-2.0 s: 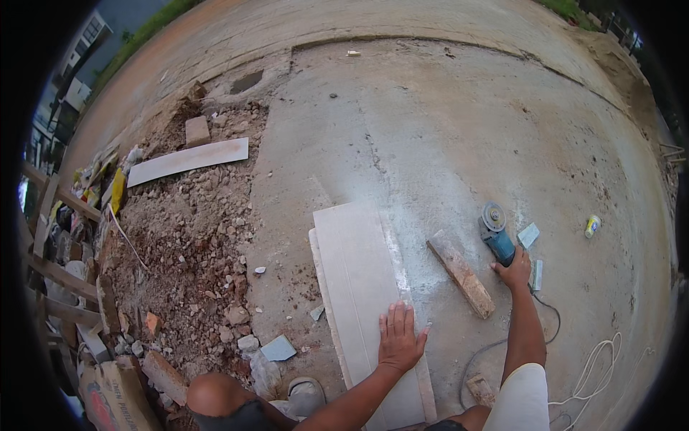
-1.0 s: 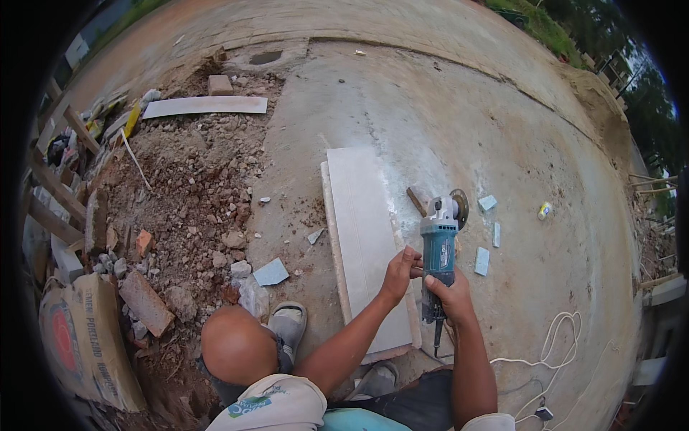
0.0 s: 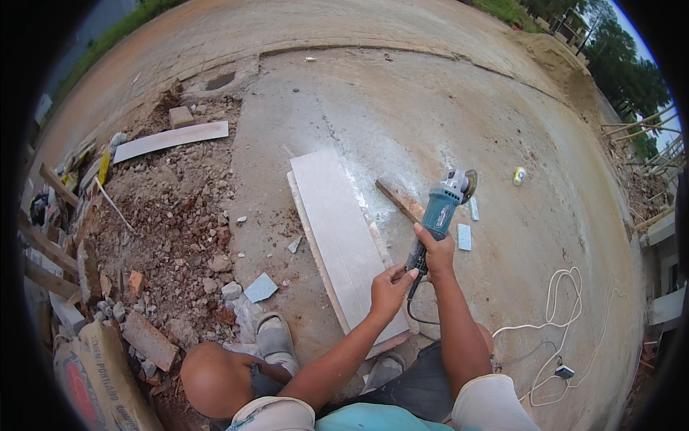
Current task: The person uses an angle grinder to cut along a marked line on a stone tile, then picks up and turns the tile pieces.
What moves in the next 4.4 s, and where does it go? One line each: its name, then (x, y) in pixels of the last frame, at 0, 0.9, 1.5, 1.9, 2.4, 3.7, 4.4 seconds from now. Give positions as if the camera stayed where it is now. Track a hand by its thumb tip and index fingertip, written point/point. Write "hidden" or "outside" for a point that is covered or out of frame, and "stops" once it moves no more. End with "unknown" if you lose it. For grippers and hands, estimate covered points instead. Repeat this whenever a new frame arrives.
teal angle grinder: (438, 213) (396, 203) (304, 176) (296, 172) stops
left hand: (416, 272)/(403, 264) (331, 252)/(305, 251) (330, 261)/(313, 257) stops
right hand: (418, 228)/(424, 228) (382, 228)/(391, 225) (291, 198)/(316, 197) (283, 192)/(309, 192) (284, 190)/(309, 194) stops

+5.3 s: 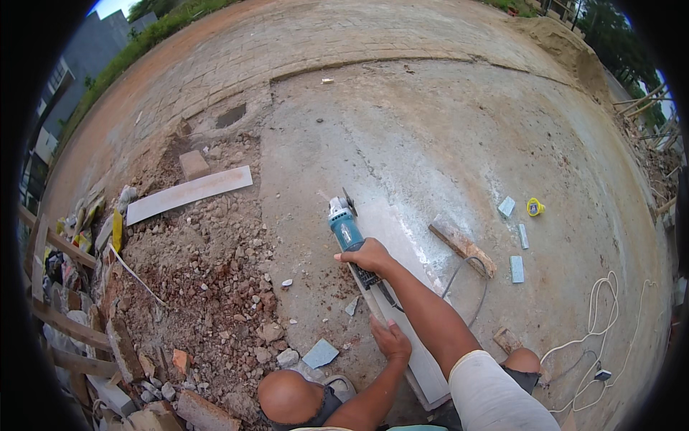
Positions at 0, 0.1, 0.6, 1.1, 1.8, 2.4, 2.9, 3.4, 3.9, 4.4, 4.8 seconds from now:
teal angle grinder: (347, 233) (347, 232) (349, 238) (349, 238) (350, 239) (351, 241) (353, 246) stops
right hand: (339, 258)/(363, 257) (339, 259)/(364, 256) (342, 265)/(365, 261) (343, 266)/(365, 261) (343, 268)/(365, 263) (343, 270)/(366, 266) (345, 275)/(368, 269) (346, 276)/(368, 271) stops

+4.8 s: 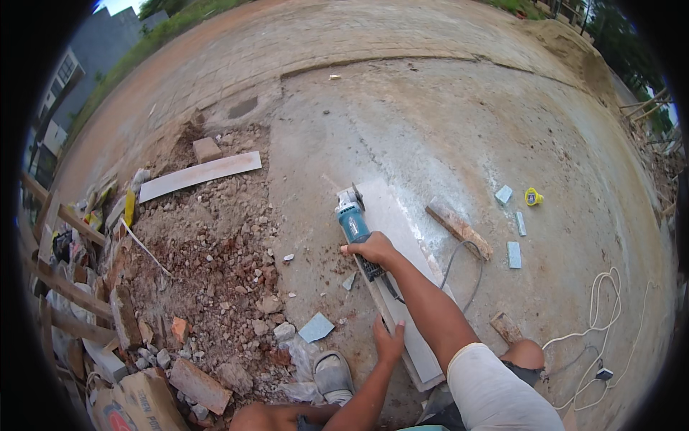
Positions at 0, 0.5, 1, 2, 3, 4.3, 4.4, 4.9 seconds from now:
teal angle grinder: (354, 224) (355, 228) (355, 229) (357, 235) (359, 239) (362, 245) stops
right hand: (346, 251)/(368, 250) (346, 257)/(368, 255) (347, 257)/(368, 257) (351, 265)/(372, 261) (355, 268)/(373, 265) (360, 274)/(378, 272) stops

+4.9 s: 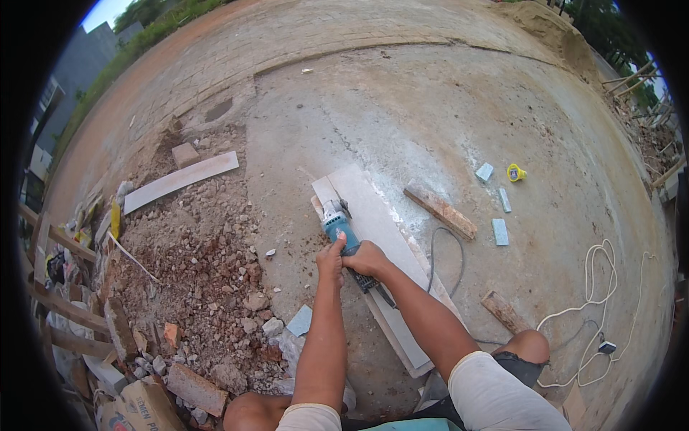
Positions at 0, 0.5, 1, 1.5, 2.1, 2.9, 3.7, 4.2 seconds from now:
teal angle grinder: (340, 233) (341, 236) (342, 238) (342, 238) (343, 241) (345, 241) (347, 247) (347, 246)
left hand: (343, 235)/(345, 240) (343, 240)/(346, 243) (343, 241)/(345, 245) (343, 240)/(345, 244) (345, 244)/(348, 248) (346, 244)/(349, 248) (349, 251)/(351, 254) (350, 251)/(353, 255)

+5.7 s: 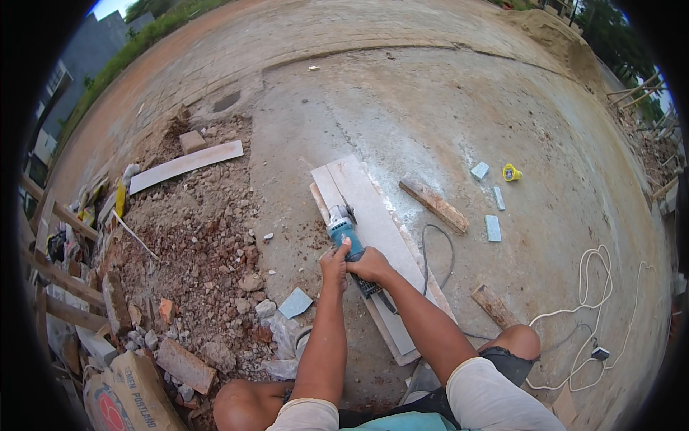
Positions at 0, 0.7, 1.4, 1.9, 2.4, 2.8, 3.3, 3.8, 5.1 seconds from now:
teal angle grinder: (344, 237) (346, 242) (347, 242) (349, 247) (349, 247) (351, 248) (352, 252) (359, 244) (469, 215)
left hand: (347, 240)/(350, 246) (349, 245)/(351, 250) (349, 245)/(351, 251) (351, 251)/(353, 254) (352, 250)/(354, 254) (353, 252)/(354, 256) (354, 255)/(356, 258) (354, 246)/(359, 248) (424, 322)/(426, 310)
right hand: (343, 267)/(361, 265) (347, 272)/(364, 270) (347, 271)/(364, 270) (349, 277)/(367, 274) (349, 276)/(367, 274) (350, 278)/(368, 275) (352, 281)/(370, 277) (357, 275)/(373, 263) (460, 244)/(466, 237)

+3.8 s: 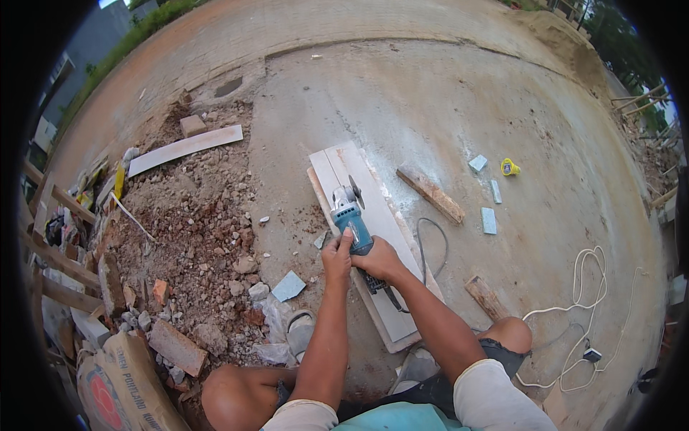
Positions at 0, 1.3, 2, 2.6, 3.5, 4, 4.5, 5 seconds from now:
teal angle grinder: (353, 228) (463, 203) (364, 220) (344, 218) stops
long pale stone tile with marked line: (369, 233) (367, 220) (360, 210) stops
left hand: (348, 230)/(353, 233) (415, 310)/(418, 298) (349, 222)/(346, 226) (341, 218)/(334, 220) stops
right hand: (349, 259)/(366, 249) (452, 231)/(460, 226) (362, 251)/(378, 240) (343, 250)/(364, 237) stops

